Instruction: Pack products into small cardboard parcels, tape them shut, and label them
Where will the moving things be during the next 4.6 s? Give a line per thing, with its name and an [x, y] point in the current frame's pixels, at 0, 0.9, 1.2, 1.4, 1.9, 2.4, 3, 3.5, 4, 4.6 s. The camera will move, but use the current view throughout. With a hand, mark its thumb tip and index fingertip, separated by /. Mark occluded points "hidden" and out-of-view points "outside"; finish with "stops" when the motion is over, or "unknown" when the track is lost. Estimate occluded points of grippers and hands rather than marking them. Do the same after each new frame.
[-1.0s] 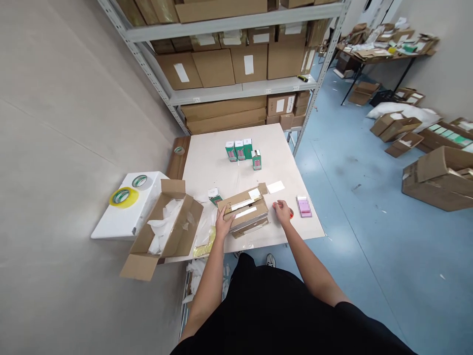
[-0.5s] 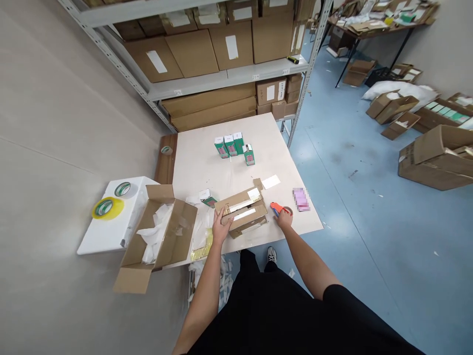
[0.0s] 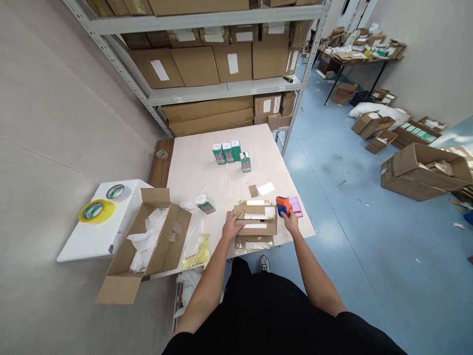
orange and blue tape dispenser: [283, 206] [260, 215] [257, 220] [258, 221] [258, 221] [259, 220] [263, 218] [261, 216] stops
left hand: [244, 223]/[239, 212] [253, 234]/[240, 214] unknown
right hand: [283, 212]/[284, 214] [262, 222]/[260, 216] [259, 228]/[258, 222] [259, 228]/[258, 223] [259, 228]/[258, 223] [260, 223]/[259, 218] [264, 220]/[266, 215] [261, 219]/[266, 215] [260, 214]/[265, 212] [260, 217]/[263, 211]

